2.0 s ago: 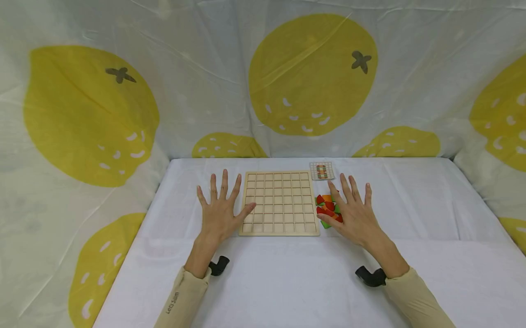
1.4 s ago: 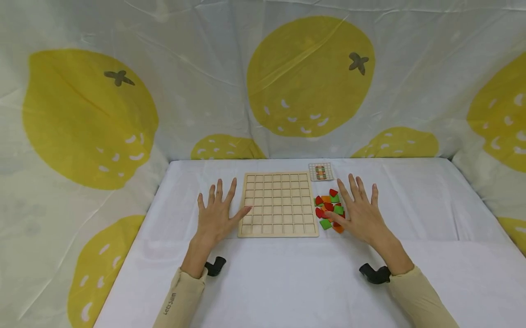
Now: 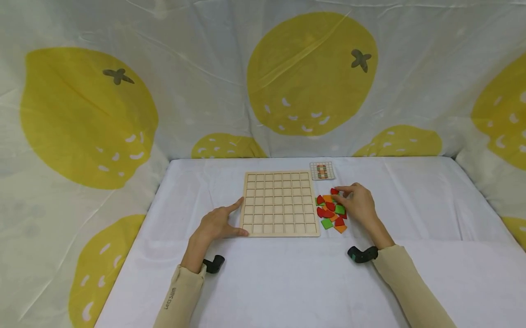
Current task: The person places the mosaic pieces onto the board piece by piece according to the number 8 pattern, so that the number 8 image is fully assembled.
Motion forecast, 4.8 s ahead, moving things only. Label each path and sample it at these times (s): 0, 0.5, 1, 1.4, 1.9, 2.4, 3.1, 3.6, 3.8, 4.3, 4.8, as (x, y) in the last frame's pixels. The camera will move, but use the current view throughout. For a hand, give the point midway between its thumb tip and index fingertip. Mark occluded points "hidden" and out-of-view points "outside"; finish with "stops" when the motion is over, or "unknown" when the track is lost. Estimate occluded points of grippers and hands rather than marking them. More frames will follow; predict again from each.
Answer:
red quarter-circle tile: (334, 191) (335, 190) (339, 191) (341, 192) (339, 191) (340, 190) (329, 183) (297, 185) (293, 185) (289, 185) (288, 184)
right hand: (330, 194) (334, 192) (340, 190) (338, 193) (337, 193) (337, 192) (325, 185) (294, 186) (288, 186) (286, 186) (284, 185)

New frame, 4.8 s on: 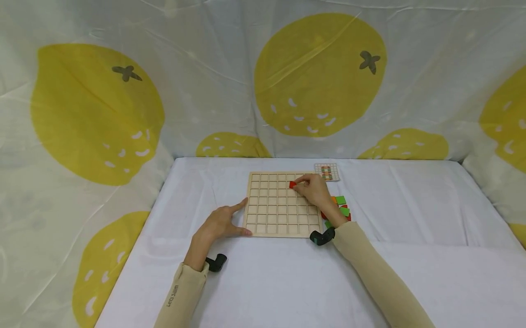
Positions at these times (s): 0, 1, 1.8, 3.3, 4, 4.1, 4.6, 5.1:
orange square tile: (333, 199) (333, 199) (333, 199) (333, 197) (331, 196) (330, 196) (307, 189) (286, 185)
right hand: (288, 185) (302, 181) (335, 197) (331, 198) (329, 198) (328, 197) (303, 189) (283, 186)

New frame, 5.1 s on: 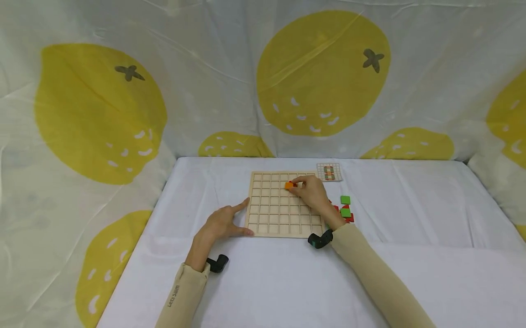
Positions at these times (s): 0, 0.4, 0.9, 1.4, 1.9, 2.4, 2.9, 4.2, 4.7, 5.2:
red quarter-circle tile: (327, 201) (327, 201) (327, 201) (327, 201) (327, 201) (327, 201) (327, 201) (326, 202) (317, 196) (288, 188)
right hand: (285, 186) (283, 185) (281, 184) (282, 183) (313, 190) (323, 201) (321, 203) (324, 204) (313, 198) (284, 188)

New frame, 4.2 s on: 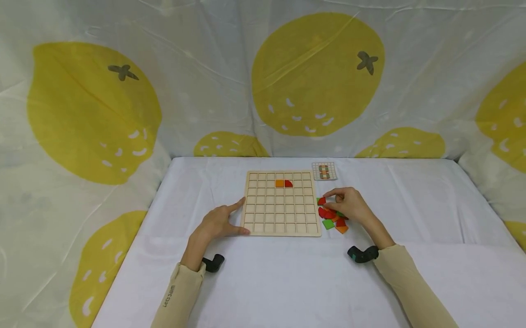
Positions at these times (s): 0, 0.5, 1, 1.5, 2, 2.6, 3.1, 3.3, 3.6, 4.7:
red quarter-circle tile: (321, 200) (312, 195) (283, 187) (275, 185) (275, 186) stops
right hand: (319, 202) (309, 196) (280, 187) (271, 185) (269, 184) (266, 184) (266, 183) (266, 183) (268, 183) (327, 200)

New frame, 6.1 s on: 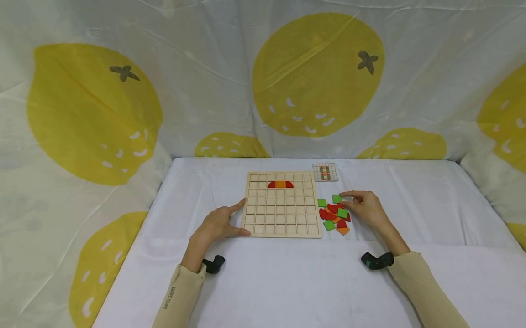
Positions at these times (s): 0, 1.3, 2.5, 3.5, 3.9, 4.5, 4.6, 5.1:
green square tile: (337, 199) (292, 193) stops
right hand: (337, 200) (290, 193) (293, 191) (328, 206) (326, 207) (323, 208) stops

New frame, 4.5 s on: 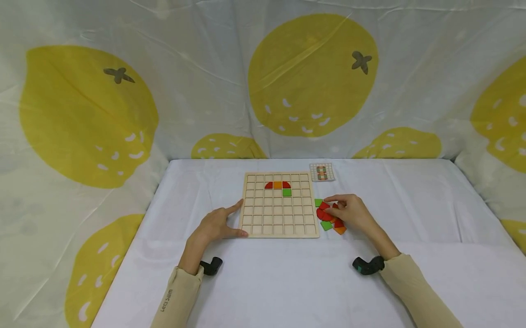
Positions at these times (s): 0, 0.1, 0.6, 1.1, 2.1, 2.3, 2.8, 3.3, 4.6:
red quarter-circle tile: (325, 206) (324, 206) (325, 205) (323, 205) (288, 200) stops
right hand: (320, 208) (319, 208) (318, 207) (318, 208) (284, 200) (282, 201) (281, 200) (288, 201) (326, 210)

